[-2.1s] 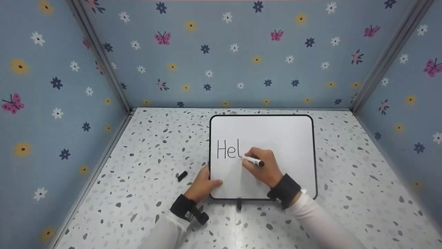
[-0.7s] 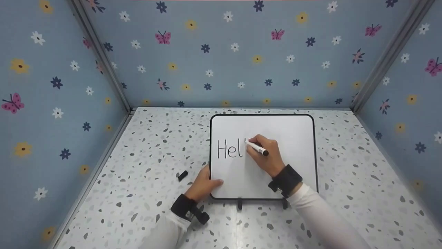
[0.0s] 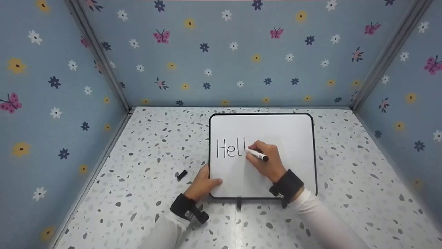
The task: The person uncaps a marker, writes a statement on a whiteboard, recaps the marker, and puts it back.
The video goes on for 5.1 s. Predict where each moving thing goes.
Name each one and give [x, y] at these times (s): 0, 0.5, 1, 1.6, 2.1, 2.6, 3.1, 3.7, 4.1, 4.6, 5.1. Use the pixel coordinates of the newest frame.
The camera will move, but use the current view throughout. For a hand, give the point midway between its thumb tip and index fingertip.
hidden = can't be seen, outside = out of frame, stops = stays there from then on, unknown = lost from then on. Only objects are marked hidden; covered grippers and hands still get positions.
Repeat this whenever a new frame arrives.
white marker with black end: [257, 154] [257, 159] [259, 159] [264, 157] [263, 154] [263, 158] [266, 160] [270, 155] [267, 152] [264, 154] [271, 153]
right hand: [245, 149] [246, 154] [248, 155] [252, 152] [251, 148] [251, 153] [254, 155] [258, 150] [256, 147] [251, 148] [257, 145]

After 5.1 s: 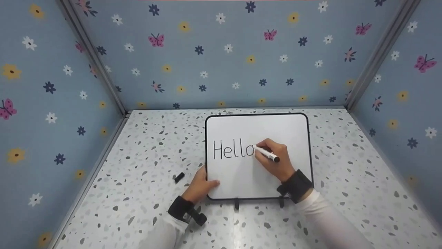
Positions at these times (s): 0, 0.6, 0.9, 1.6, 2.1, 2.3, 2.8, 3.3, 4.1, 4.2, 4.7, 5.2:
white marker with black end: [267, 154] [282, 153] [283, 153] [278, 152] [278, 157] [279, 158] [280, 156] [282, 152] [283, 158] [284, 158] [286, 153] [286, 151]
right hand: [253, 146] [269, 146] [270, 146] [264, 144] [265, 150] [266, 153] [268, 151] [268, 145] [271, 152] [270, 152] [273, 147] [273, 145]

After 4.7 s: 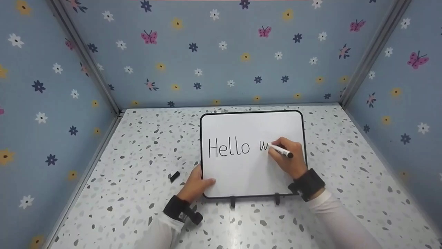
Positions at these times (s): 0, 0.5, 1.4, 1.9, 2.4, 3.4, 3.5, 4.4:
white marker with black end: [281, 150] [282, 148] [284, 150] [284, 154] [286, 156] [287, 149] [286, 148] [293, 148]
right hand: [268, 144] [269, 142] [271, 143] [270, 147] [273, 150] [273, 143] [272, 142] [279, 141]

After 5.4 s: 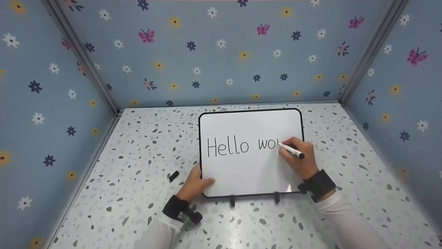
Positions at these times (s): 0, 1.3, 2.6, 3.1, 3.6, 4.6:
white marker with black end: [291, 150] [293, 148] [298, 143] [296, 141] [296, 142] [297, 151]
right hand: [278, 144] [279, 140] [284, 135] [284, 133] [283, 136] [284, 145]

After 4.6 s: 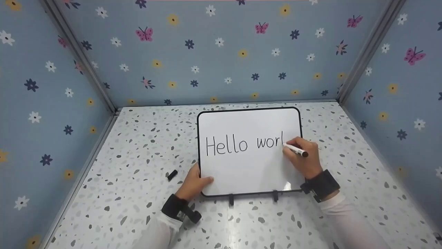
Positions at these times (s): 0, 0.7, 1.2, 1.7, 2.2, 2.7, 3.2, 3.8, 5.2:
white marker with black end: [296, 149] [299, 150] [305, 147] [304, 146] [302, 146] [302, 149] [305, 149] [307, 144] [304, 144]
right hand: [282, 143] [285, 144] [289, 140] [290, 138] [287, 138] [286, 142] [290, 144] [291, 137] [289, 137]

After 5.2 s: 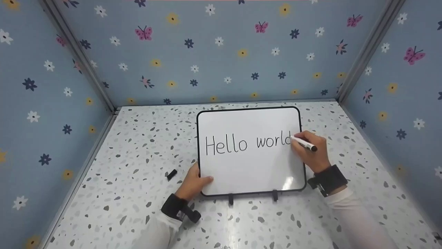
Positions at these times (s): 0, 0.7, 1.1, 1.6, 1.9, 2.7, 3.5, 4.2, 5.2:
white marker with black end: [304, 143] [304, 149] [304, 150] [307, 148] [309, 142] [308, 139] [308, 142] [308, 147] [310, 151]
right hand: [289, 136] [289, 142] [290, 143] [291, 141] [295, 135] [294, 131] [293, 135] [294, 140] [296, 143]

